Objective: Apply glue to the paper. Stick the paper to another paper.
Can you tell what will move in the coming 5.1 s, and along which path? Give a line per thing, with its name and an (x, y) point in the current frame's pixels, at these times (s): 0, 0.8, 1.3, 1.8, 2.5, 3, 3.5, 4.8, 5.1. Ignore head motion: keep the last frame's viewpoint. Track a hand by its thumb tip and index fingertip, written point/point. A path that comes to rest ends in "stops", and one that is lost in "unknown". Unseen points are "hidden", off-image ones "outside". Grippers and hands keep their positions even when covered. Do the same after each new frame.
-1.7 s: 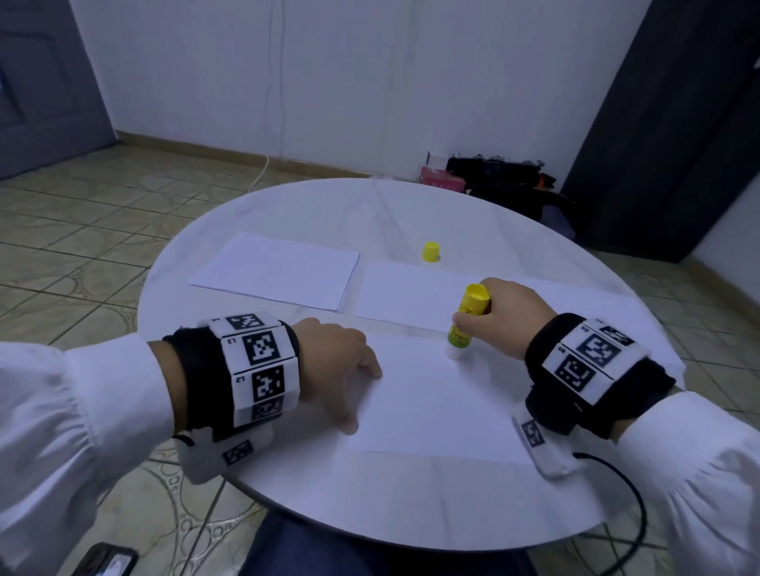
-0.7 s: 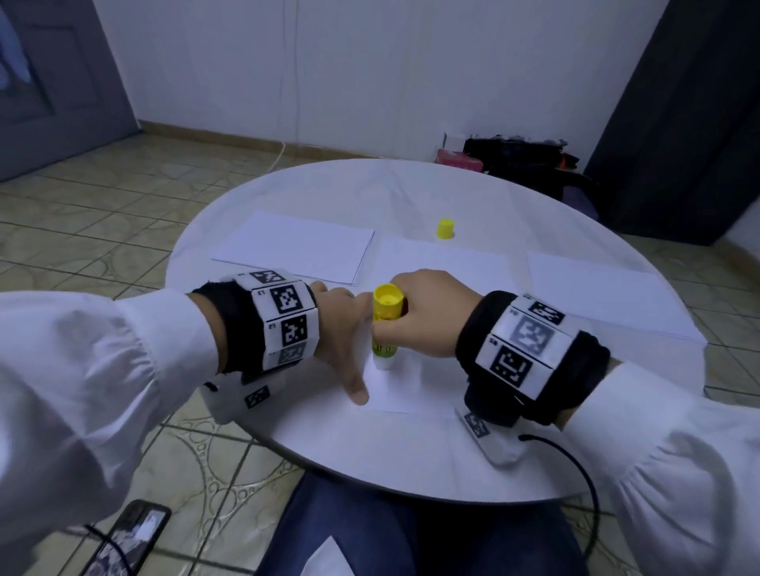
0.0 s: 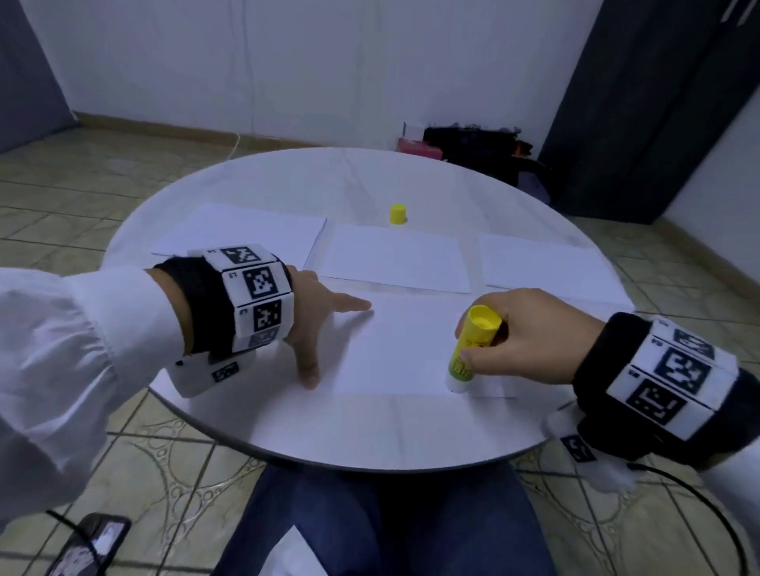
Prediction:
yellow glue stick: (471, 348) (493, 304) (516, 310) (527, 284) stops
white paper sheet: (247, 234) (247, 234) (247, 234) (247, 234) (247, 234) (247, 234) (240, 228) (415, 330) (411, 338)
left hand: (320, 387)/(369, 295) (312, 388)/(365, 312) (312, 389)/(361, 311) (304, 381)/(352, 312) (248, 281)/(243, 233) unknown
right hand: (458, 358)/(462, 344) (478, 302)/(501, 302) (515, 328)/(519, 308) (512, 303)/(514, 286) (405, 279)/(442, 292) (268, 243)/(314, 236) (268, 250)/(304, 238) (481, 369)/(499, 369) (473, 375)/(500, 372)

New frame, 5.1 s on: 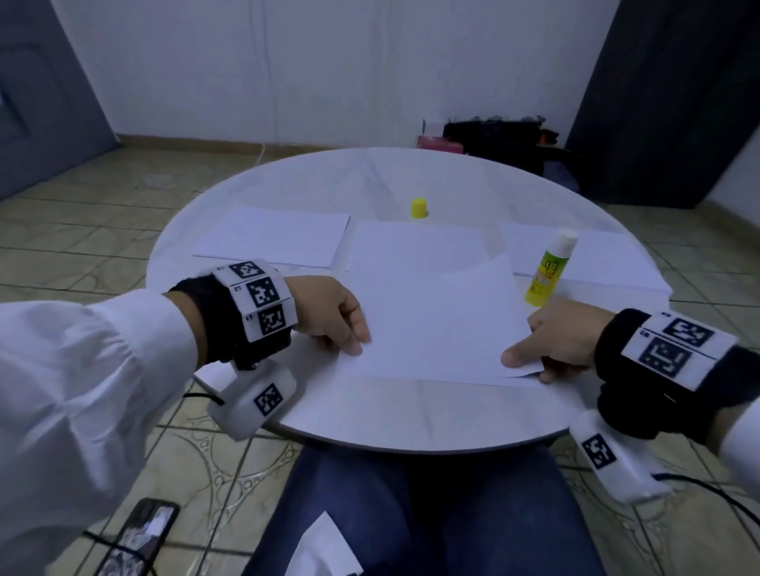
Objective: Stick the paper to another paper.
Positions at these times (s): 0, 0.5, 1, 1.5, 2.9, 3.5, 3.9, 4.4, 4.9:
white paper sheet: (435, 325) (436, 326) (433, 325) (435, 325) (434, 325) (434, 326) (431, 330) (401, 329) (424, 335)
left hand: (362, 352)/(366, 340) (358, 352)/(364, 340) (357, 346)/(362, 337) (357, 348)/(362, 338) (350, 350)/(358, 343) (349, 351)/(358, 343) (352, 352)/(361, 306) (354, 350)/(361, 300) (371, 350)/(367, 307)
right hand: (499, 362)/(526, 358) (499, 370)/(520, 366) (497, 372)/(514, 368) (498, 376)/(514, 369) (510, 363)/(536, 348) (511, 364)/(533, 352) (516, 360)/(523, 313) (412, 366)/(414, 318) (525, 387)/(491, 302)

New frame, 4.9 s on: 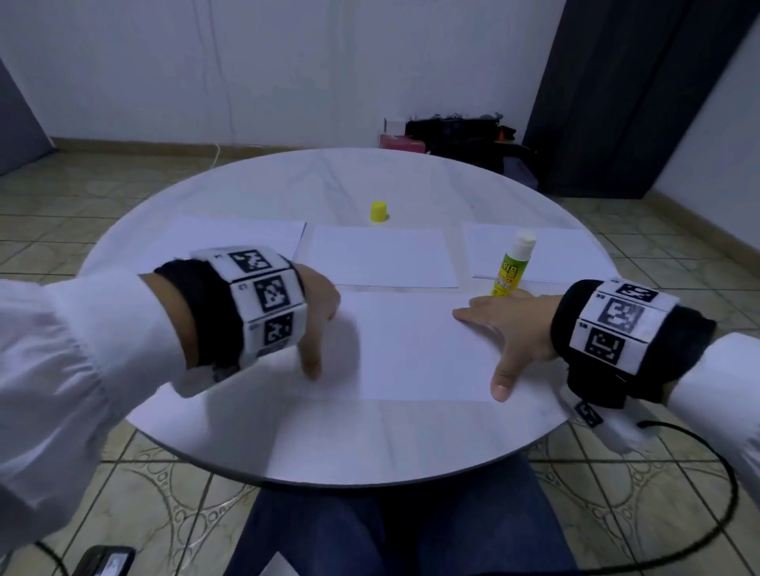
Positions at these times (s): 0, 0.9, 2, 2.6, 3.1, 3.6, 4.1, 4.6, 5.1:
left hand: (329, 371)/(324, 322) (319, 402)/(328, 294) (301, 396)/(318, 293) (299, 399)/(318, 297) (453, 399)/(432, 296) (398, 386)/(380, 285) (298, 399)/(313, 289) (301, 397)/(317, 288) (301, 397)/(320, 288)
right hand: (492, 397)/(455, 309) (492, 394)/(454, 306) (345, 392)/(320, 305) (496, 403)/(456, 304) (491, 401)/(455, 301) (493, 400)/(453, 301) (490, 400)/(450, 307) (337, 402)/(323, 312) (486, 404)/(450, 296)

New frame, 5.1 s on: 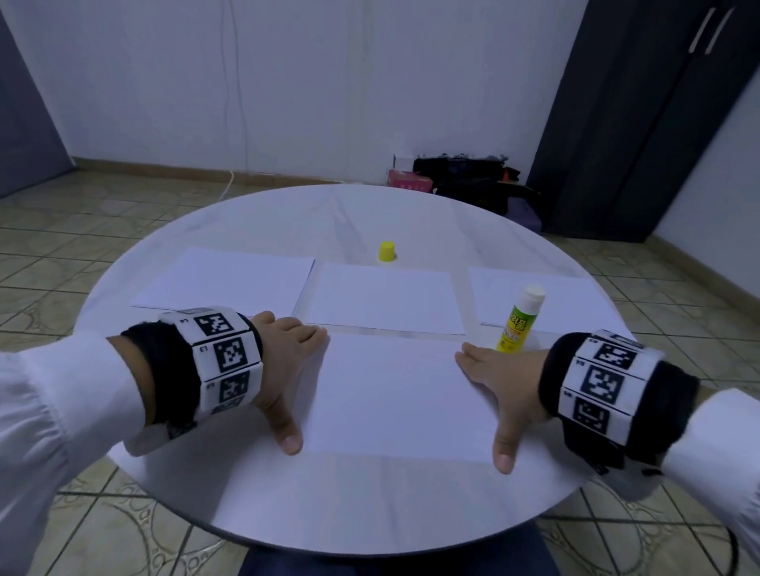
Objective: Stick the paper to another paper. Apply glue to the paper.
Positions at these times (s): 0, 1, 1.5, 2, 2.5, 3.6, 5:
white paper sheet: (392, 395) (408, 403) (378, 309) (379, 274) (366, 297) stops
white paper sheet: (546, 300) (546, 300) (546, 300) (546, 300) (546, 300) (546, 300) (557, 277)
left hand: (300, 447)/(326, 329) (297, 416)/(327, 388) (282, 338)/(303, 314) (327, 296)/(328, 292) (332, 302)/(328, 294) (485, 293)/(466, 257) (492, 268)/(493, 270)
right hand: (493, 465)/(457, 344) (495, 460)/(466, 366) (447, 338)/(463, 337) (439, 300)/(443, 309) (440, 310)/(443, 315) (577, 333)/(543, 311) (504, 346)/(503, 319)

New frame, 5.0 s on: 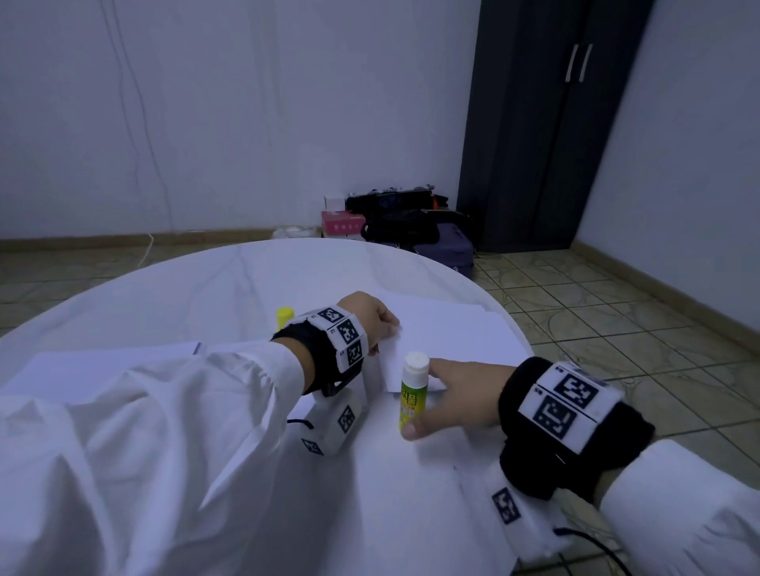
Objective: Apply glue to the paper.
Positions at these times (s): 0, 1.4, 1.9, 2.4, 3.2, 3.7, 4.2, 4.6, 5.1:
yellow glue stick: (413, 393) (232, 422) (173, 432) (323, 416) (115, 501) outside (359, 534) (369, 419) (380, 511)
white paper sheet: (445, 336) (317, 477) stops
left hand: (393, 324)/(396, 326) outside/(215, 503) outside/(221, 496) outside/(208, 481) outside/(198, 451) outside/(201, 441) outside/(234, 460) outside/(237, 468) outside/(235, 467)
right hand: (397, 428)/(404, 386) (244, 405)/(270, 412) (187, 401)/(208, 403) (326, 392)/(350, 394) (122, 476)/(164, 470) outside (360, 512)/(371, 501) (363, 396)/(387, 400) (374, 488)/(406, 481)

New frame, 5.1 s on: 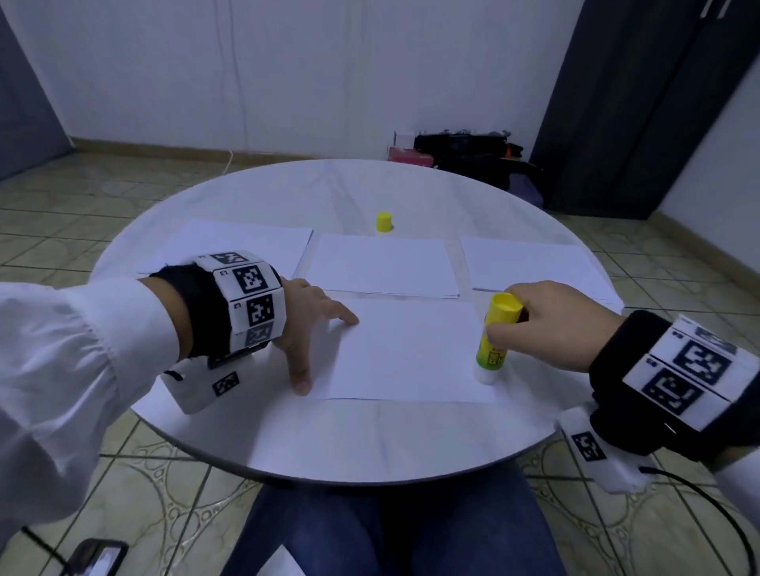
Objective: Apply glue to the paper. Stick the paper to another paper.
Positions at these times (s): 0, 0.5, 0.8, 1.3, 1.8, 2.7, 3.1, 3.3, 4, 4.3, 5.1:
yellow glue stick: (495, 337) (543, 245) (508, 272) stops
white paper sheet: (237, 246) (237, 246) (237, 246) (237, 246) (237, 246) (219, 231) (262, 199) (356, 251) (396, 337) stops
left hand: (303, 393)/(355, 316) (298, 384)/(349, 312) (295, 383)/(347, 309) (273, 356)/(313, 278) (203, 276)/(186, 270) (189, 262)/(182, 265) (180, 250)/(188, 234) (267, 283)/(276, 267) (314, 375)/(316, 357) stops
right hand: (485, 329)/(507, 333) (525, 271)/(526, 254) (500, 301)/(503, 282) (464, 311)/(496, 319) (270, 252)/(308, 244) (245, 253)/(266, 237) (310, 220)/(329, 225) (410, 273)/(411, 252) (459, 375)/(484, 378) (466, 379)/(485, 377) (468, 381)/(484, 376)

